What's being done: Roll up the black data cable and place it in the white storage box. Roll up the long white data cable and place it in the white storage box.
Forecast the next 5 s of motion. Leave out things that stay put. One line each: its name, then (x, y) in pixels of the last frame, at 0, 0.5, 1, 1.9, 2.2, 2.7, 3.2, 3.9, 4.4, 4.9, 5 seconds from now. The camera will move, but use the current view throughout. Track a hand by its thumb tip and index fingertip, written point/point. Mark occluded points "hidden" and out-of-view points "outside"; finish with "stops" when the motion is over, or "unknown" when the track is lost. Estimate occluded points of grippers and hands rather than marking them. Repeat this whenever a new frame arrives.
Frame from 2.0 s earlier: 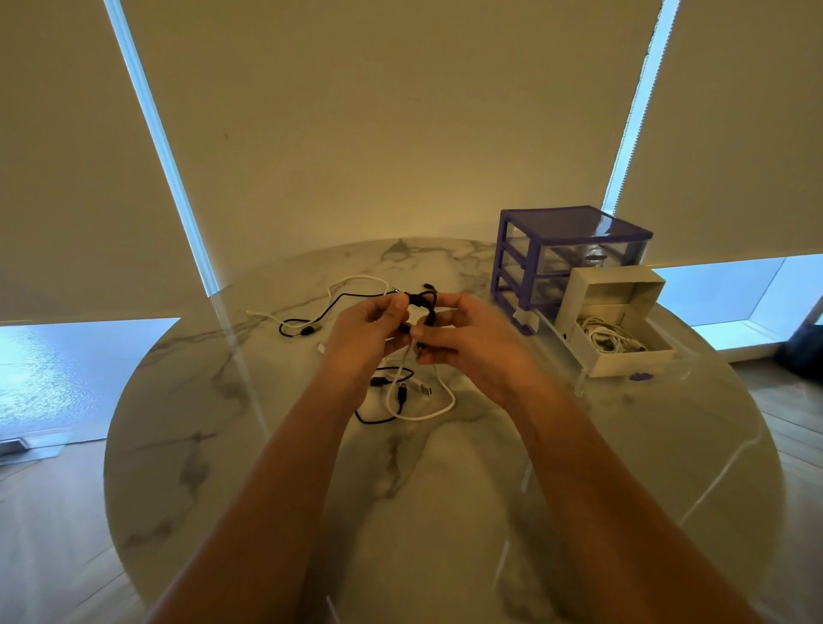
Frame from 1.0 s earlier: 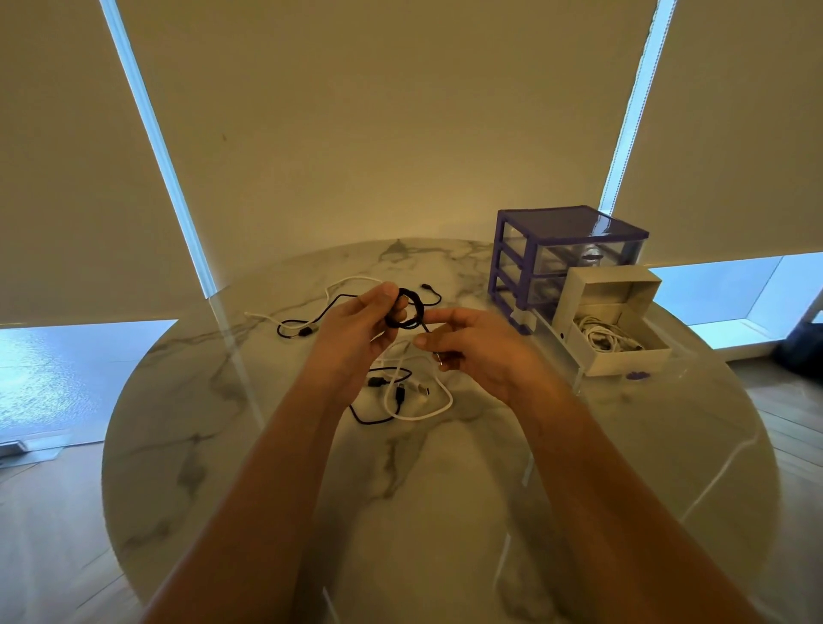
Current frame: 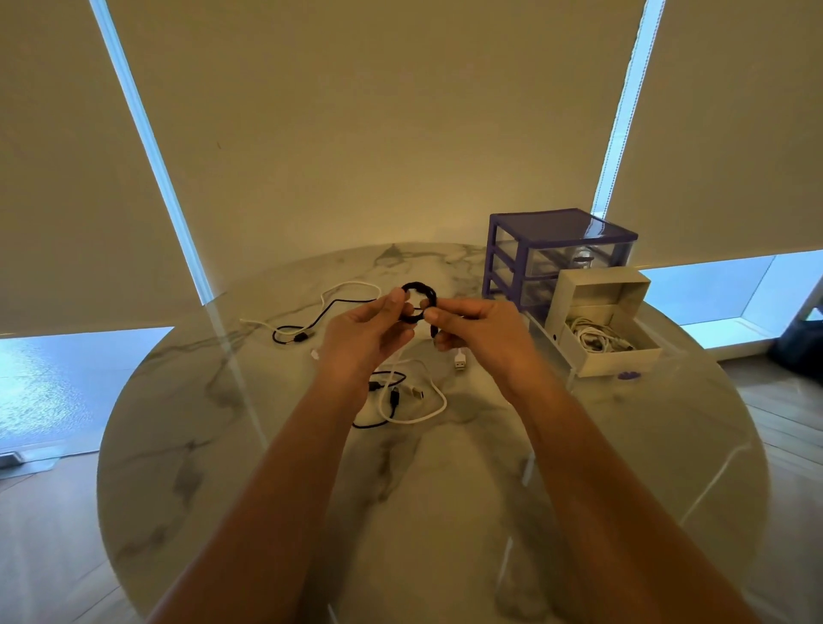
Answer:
coiled black data cable: (418, 301) (548, 310) (609, 315) (595, 337) stops
long white data cable: (361, 283) (361, 283) (361, 283) (361, 283) (361, 283) (366, 307) (412, 315) (404, 284) (368, 219) (330, 204) (332, 216)
left hand: (400, 291)/(410, 297) (535, 298)/(536, 312) (584, 332)/(569, 328) (549, 317)/(539, 307) (451, 307)/(446, 315) (402, 338)/(396, 340) (382, 340)/(382, 334) (404, 242)/(412, 275) (355, 193)/(372, 239) (277, 178)/(307, 209) (269, 191)/(312, 197)
right hand: (429, 315)/(424, 302) (566, 306)/(565, 290) (630, 304)/(629, 300) (603, 307)/(598, 308) (491, 327)/(488, 331) (452, 352)/(464, 357) (486, 282)/(492, 273) (393, 287)/(409, 272) (352, 271)/(365, 247) (353, 242)/(345, 266) (363, 247)/(357, 271)

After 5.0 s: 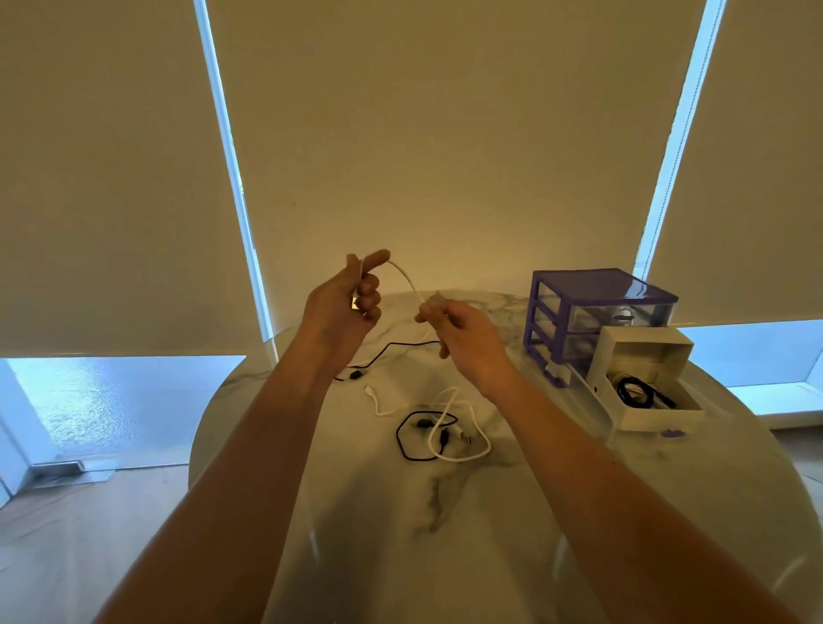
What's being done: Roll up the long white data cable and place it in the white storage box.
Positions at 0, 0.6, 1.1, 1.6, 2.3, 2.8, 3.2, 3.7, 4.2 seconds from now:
long white data cable: (404, 274) (414, 315) (429, 330) (438, 350) (419, 323) (410, 345) (436, 355) (448, 335) (468, 309)
thin wavy black cable: (391, 344) (391, 344) (391, 344) (391, 344) (391, 344) (391, 344) (391, 344) (391, 344) (444, 382)
left hand: (356, 254)/(389, 259) (399, 289)/(419, 277) (415, 331)/(440, 349) (424, 330)/(440, 351) (385, 326)/(392, 323) (376, 320)/(391, 308) (425, 335)/(443, 333) (438, 334)/(444, 359) (406, 335)/(418, 358)
right hand: (426, 300)/(418, 320) (432, 341)/(438, 346) (442, 318)/(445, 319) (446, 329)/(448, 329) (479, 353)/(471, 364) (449, 372)/(450, 383) (456, 349)/(450, 353) (479, 343)/(472, 319) (507, 348)/(495, 355)

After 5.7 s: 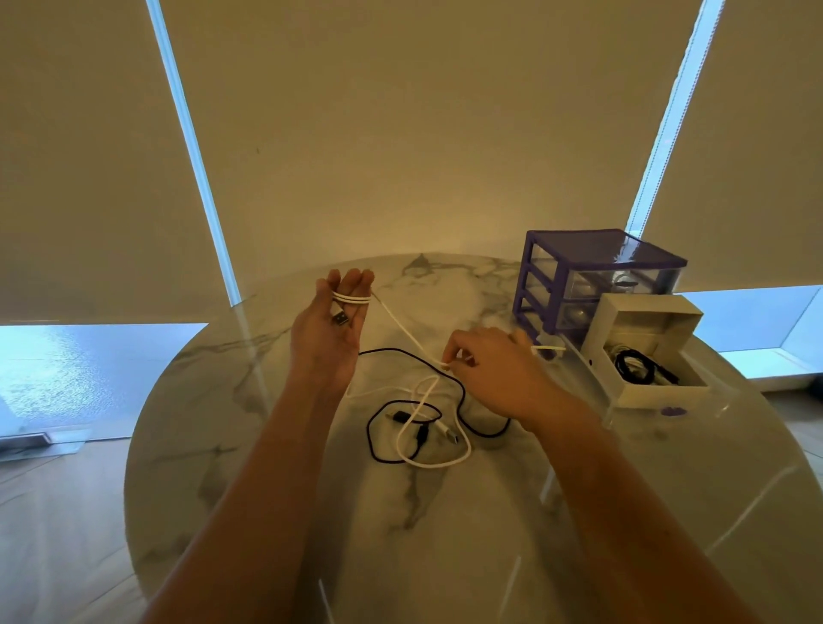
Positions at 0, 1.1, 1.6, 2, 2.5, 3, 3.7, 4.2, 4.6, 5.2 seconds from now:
long white data cable: (378, 302) (439, 295) (429, 299) (433, 315) (440, 325) (456, 326) (447, 325) (455, 326) (451, 321) (405, 292)
left hand: (329, 280)/(346, 273) (415, 288)/(421, 318) (411, 280)/(401, 307) (414, 291)/(399, 320) (424, 296)/(411, 325) (422, 311)/(443, 302) (441, 325)/(438, 307) (443, 330)/(453, 320) (432, 311)/(446, 313) (381, 293)/(395, 289)
right hand: (450, 355)/(443, 361) (473, 278)/(462, 290) (444, 289)/(434, 301) (444, 304)/(434, 318) (447, 316)/(441, 337) (482, 314)/(485, 342) (465, 319)/(457, 343) (478, 310)/(470, 329) (469, 306)/(464, 324) (481, 361)/(469, 357)

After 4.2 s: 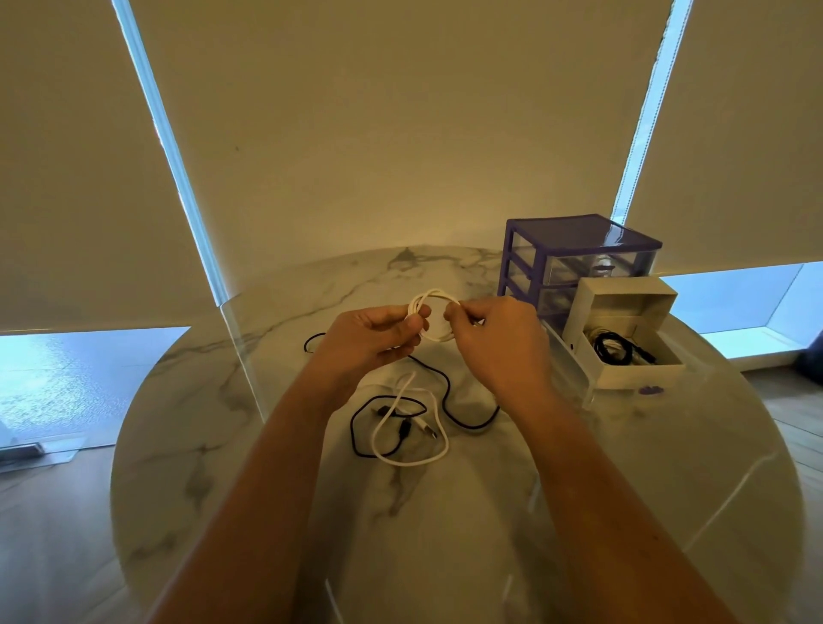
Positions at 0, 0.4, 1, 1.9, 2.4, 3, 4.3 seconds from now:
long white data cable: (433, 315) (430, 310) (384, 284) (425, 300) (419, 301) (355, 273) (398, 280)
left hand: (421, 319)/(431, 309) (409, 301)/(424, 303) (359, 286)/(373, 281) (403, 300)/(414, 296) (396, 299)/(404, 292) (331, 282)/(335, 271) (374, 282)/(378, 270)
right hand: (455, 298)/(449, 318) (446, 295)/(443, 313) (462, 349)/(451, 346) (463, 309)/(446, 291) (414, 333)/(410, 308) (480, 358)/(464, 349) (425, 311)/(414, 310)

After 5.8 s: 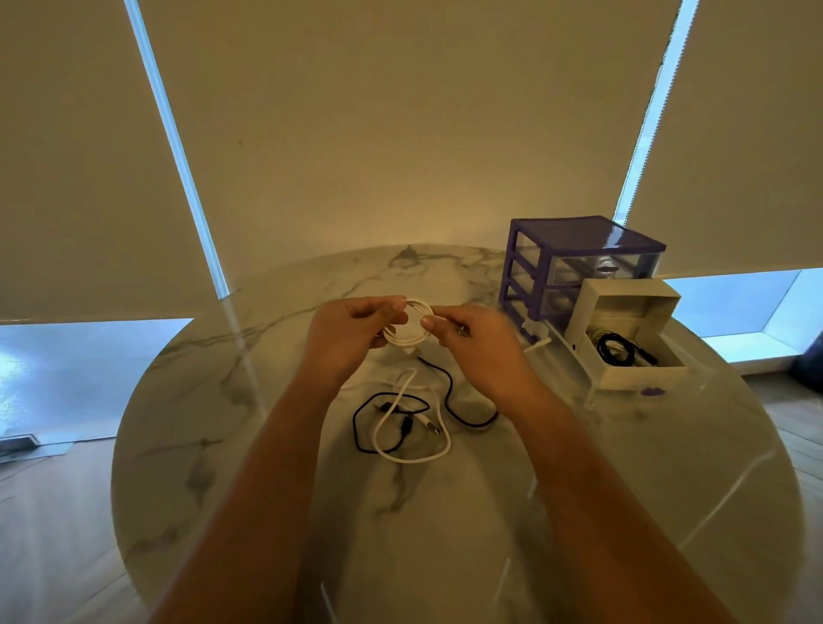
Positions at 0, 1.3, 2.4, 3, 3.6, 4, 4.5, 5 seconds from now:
long white data cable: (409, 322) (426, 319) (384, 297) (389, 297) (416, 304) (400, 308) (396, 313) (400, 331)
left hand: (400, 295)/(404, 293) (406, 298)/(410, 290) (354, 281)/(355, 268) (360, 290)/(364, 279) (391, 299)/(401, 293) (375, 303)/(393, 311) (374, 316)/(392, 311) (384, 321)/(403, 329)
right hand: (426, 315)/(419, 311) (469, 302)/(453, 297) (451, 356)/(448, 335) (475, 357)/(457, 340) (412, 330)/(434, 319) (462, 339)/(451, 332) (465, 328)/(442, 315) (476, 322)/(454, 313)

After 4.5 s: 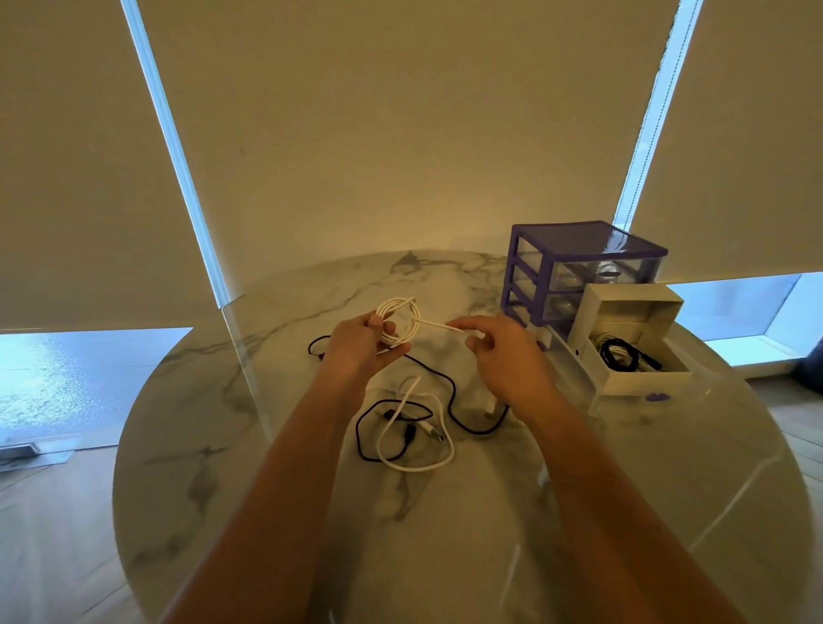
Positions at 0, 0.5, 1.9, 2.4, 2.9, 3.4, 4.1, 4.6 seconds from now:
long white data cable: (399, 320) (403, 338) (419, 320) (416, 320) (423, 325) (423, 326) (443, 331) (435, 323)
left hand: (377, 324)/(394, 318) (386, 329)/(406, 336) (402, 297)/(421, 313) (411, 296)/(420, 316) (415, 294)/(428, 314) (411, 299)/(427, 315) (425, 304)/(442, 320) (418, 300)/(431, 312)
right hand: (468, 334)/(444, 322) (478, 329)/(456, 319) (439, 321)/(446, 318) (476, 300)/(474, 311) (474, 298)/(468, 286) (477, 313)/(469, 317) (483, 294)/(467, 285) (465, 304)/(437, 313)

